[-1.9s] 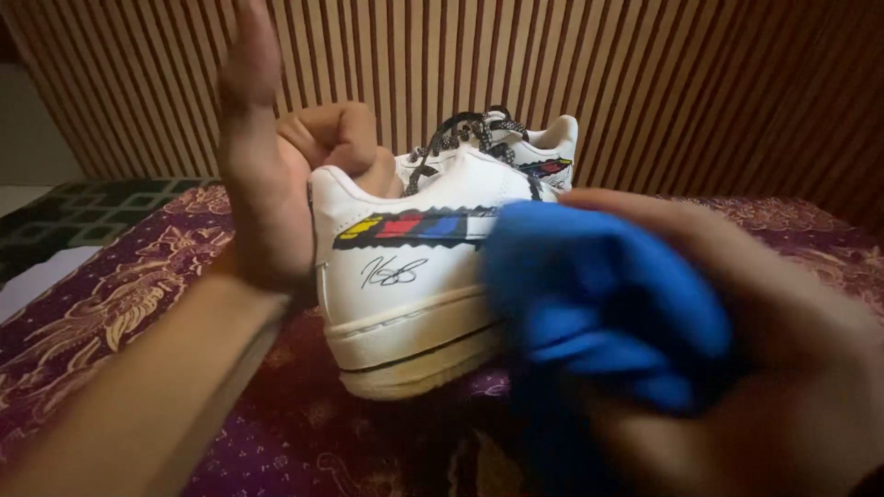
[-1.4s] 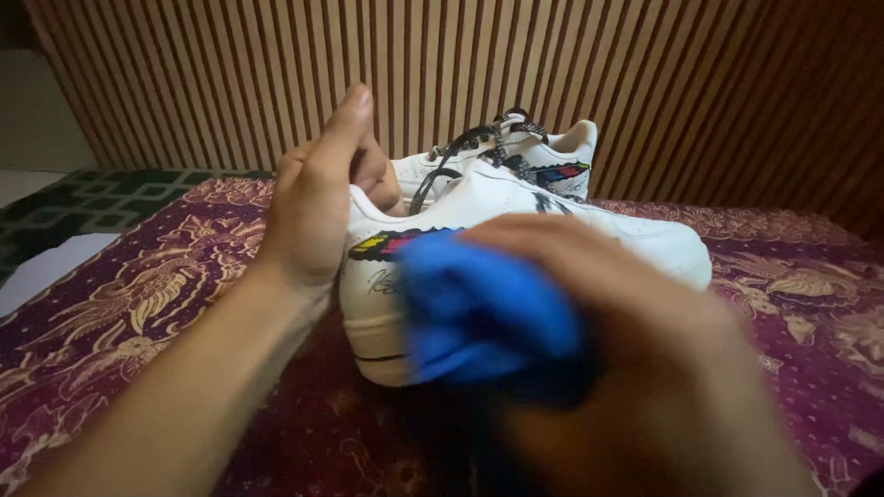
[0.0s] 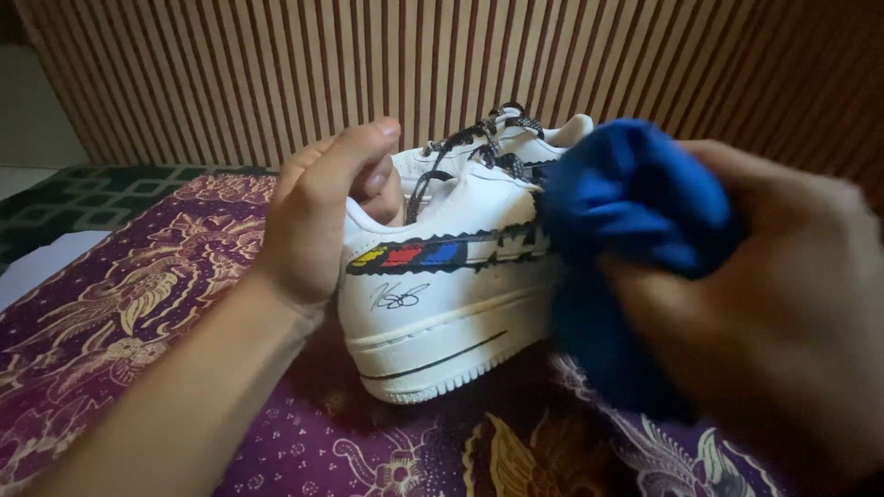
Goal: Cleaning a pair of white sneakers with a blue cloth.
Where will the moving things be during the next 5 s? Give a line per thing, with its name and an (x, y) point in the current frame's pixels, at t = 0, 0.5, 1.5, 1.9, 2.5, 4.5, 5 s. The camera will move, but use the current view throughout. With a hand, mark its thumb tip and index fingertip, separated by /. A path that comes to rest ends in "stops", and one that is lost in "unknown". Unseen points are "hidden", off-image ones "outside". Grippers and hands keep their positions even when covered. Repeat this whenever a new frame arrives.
white sneaker with black laces: (497, 262) (493, 238) (502, 249) (507, 233) (497, 251) (482, 275) (484, 269)
blue cloth: (628, 242) (550, 315) (590, 328) (416, 364) (615, 336) (756, 313) (737, 314)
left hand: (378, 127)/(364, 185) (376, 124)/(363, 184) (366, 128)/(357, 185) (360, 127)/(354, 183) (362, 128)/(356, 186) (304, 114)/(312, 216) (317, 96)/(318, 209)
right hand: (602, 238)/(624, 165) (525, 365)/(522, 246) (564, 358)/(566, 254) (430, 391)/(420, 285) (617, 353)/(602, 253) (731, 346)/(737, 307) unknown

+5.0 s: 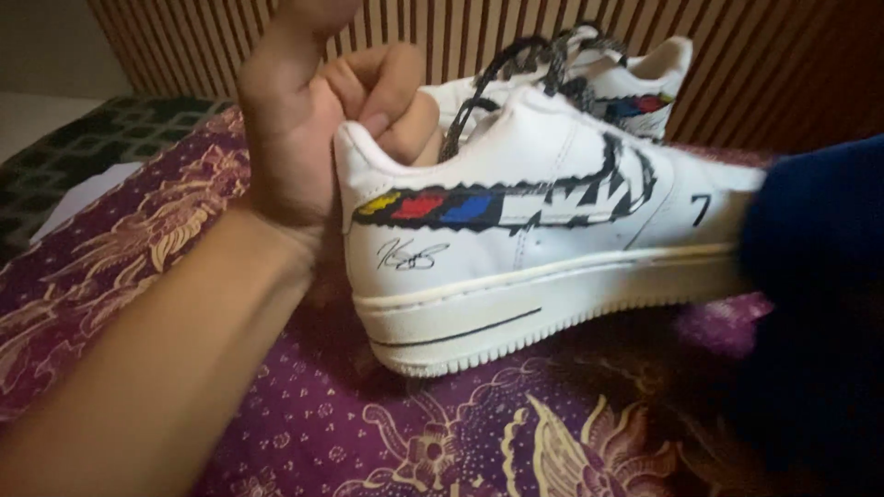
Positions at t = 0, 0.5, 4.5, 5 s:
white sneaker with black laces: (552, 228) (547, 227) (568, 260) (605, 261)
blue cloth: (820, 292) (796, 291) hidden (867, 330)
left hand: outside/(345, 141) outside/(349, 136) outside/(428, 30) (615, 176)/(536, 142)

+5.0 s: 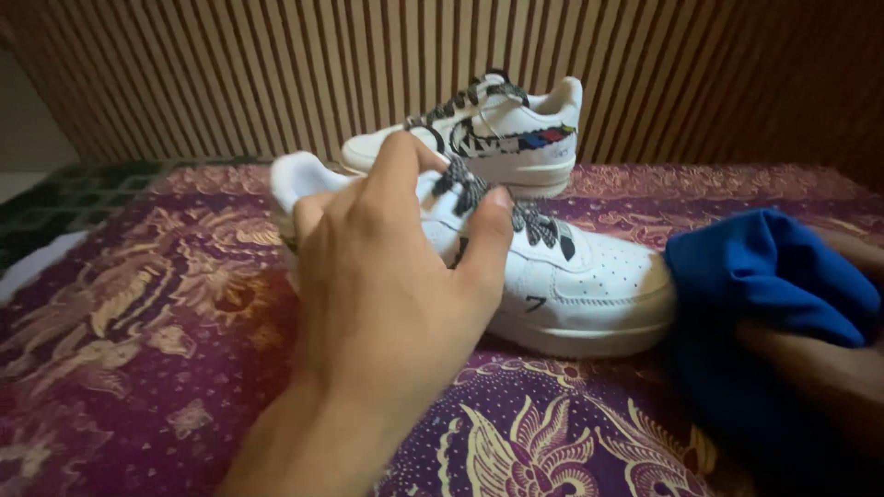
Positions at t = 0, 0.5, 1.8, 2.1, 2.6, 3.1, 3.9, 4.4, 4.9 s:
white sneaker with black laces: (504, 269) (449, 283) (441, 251) (438, 254) (436, 245) (438, 281) (447, 283) stops
blue cloth: (760, 311) (701, 293) (410, 438) (467, 417) (496, 341) (585, 307) (628, 385) (616, 350) (629, 321)
left hand: (502, 199)/(440, 177) (398, 85)/(396, 155) (373, 81)/(383, 170) (372, 79)/(398, 162) (371, 79)/(387, 170) (369, 85)/(387, 168) (372, 82)/(385, 166) (369, 84)/(380, 169) (375, 85)/(396, 165)
right hand: (740, 319)/(745, 264) (719, 309)/(706, 227) (485, 442)/(387, 409) (534, 440)/(432, 381) (527, 426)/(439, 306) (564, 389)/(513, 285) (631, 425)/(559, 307) (623, 414)/(578, 315) (625, 389)/(603, 291)

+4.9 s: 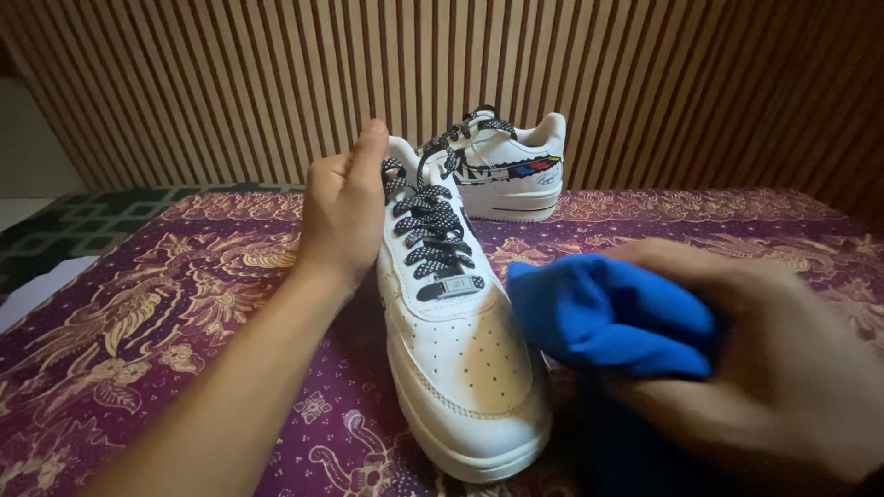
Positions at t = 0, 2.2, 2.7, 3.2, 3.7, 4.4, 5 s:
white sneaker with black laces: (449, 304) (455, 232) (443, 245) (445, 261) (437, 248) (435, 234) (432, 233)
blue cloth: (615, 338) hidden hidden (679, 276) (579, 290) (558, 270) (550, 247)
left hand: (377, 123)/(396, 195) (437, 157)/(363, 176) (411, 172)/(375, 210) (390, 186)/(378, 233) (391, 184)/(386, 209) (384, 186)/(391, 216) (380, 188)/(389, 217)

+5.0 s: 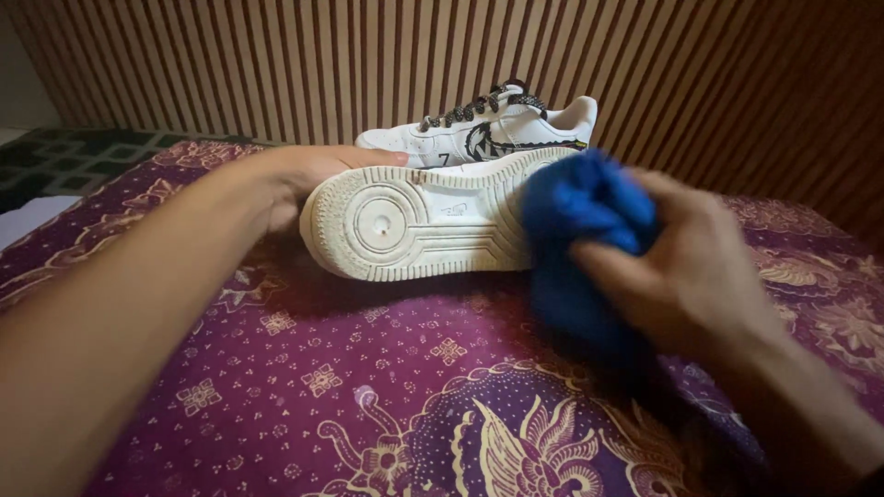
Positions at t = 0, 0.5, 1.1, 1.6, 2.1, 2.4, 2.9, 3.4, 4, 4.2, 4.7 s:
white sneaker with black laces: (453, 214) (453, 214) (455, 218) (456, 221) (462, 224) (460, 220) (460, 228) (465, 212) (466, 194) (466, 214) (465, 217)
blue cloth: (583, 242) (560, 270) (579, 266) (552, 248) (626, 221) (598, 262) (596, 210) (399, 329) (417, 280) (387, 325) (358, 344)
right hand: (581, 267)/(576, 209) (552, 303)/(542, 238) (568, 278)/(583, 227) (554, 254)/(545, 184) (634, 238)/(655, 171) (592, 267)/(606, 215) (591, 225)/(593, 164) (414, 416)/(364, 295) (410, 347)/(389, 223) (405, 362)/(368, 264) (407, 409)/(331, 290)

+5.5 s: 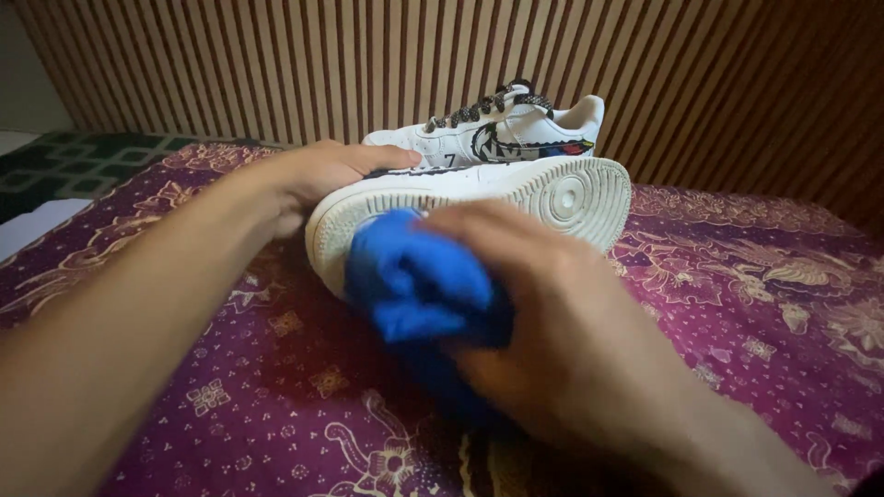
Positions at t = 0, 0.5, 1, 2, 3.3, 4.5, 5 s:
white sneaker with black laces: (470, 196) (470, 194) (470, 200) (466, 204) (464, 224) stops
blue cloth: (428, 297) (457, 291) (450, 295) (504, 291) (601, 240) (612, 266) (592, 270)
left hand: (409, 157)/(419, 176) (411, 157)/(414, 181) (408, 158)/(414, 181) (411, 157)/(407, 191) (407, 159)/(405, 192) (414, 158)/(401, 180) (410, 158)/(402, 179)
right hand: (435, 337)/(406, 229) (467, 337)/(438, 227) (451, 344)/(425, 236) (499, 326)/(484, 233) (600, 262)/(586, 192) (614, 283)/(616, 253) (588, 296)/(586, 249)

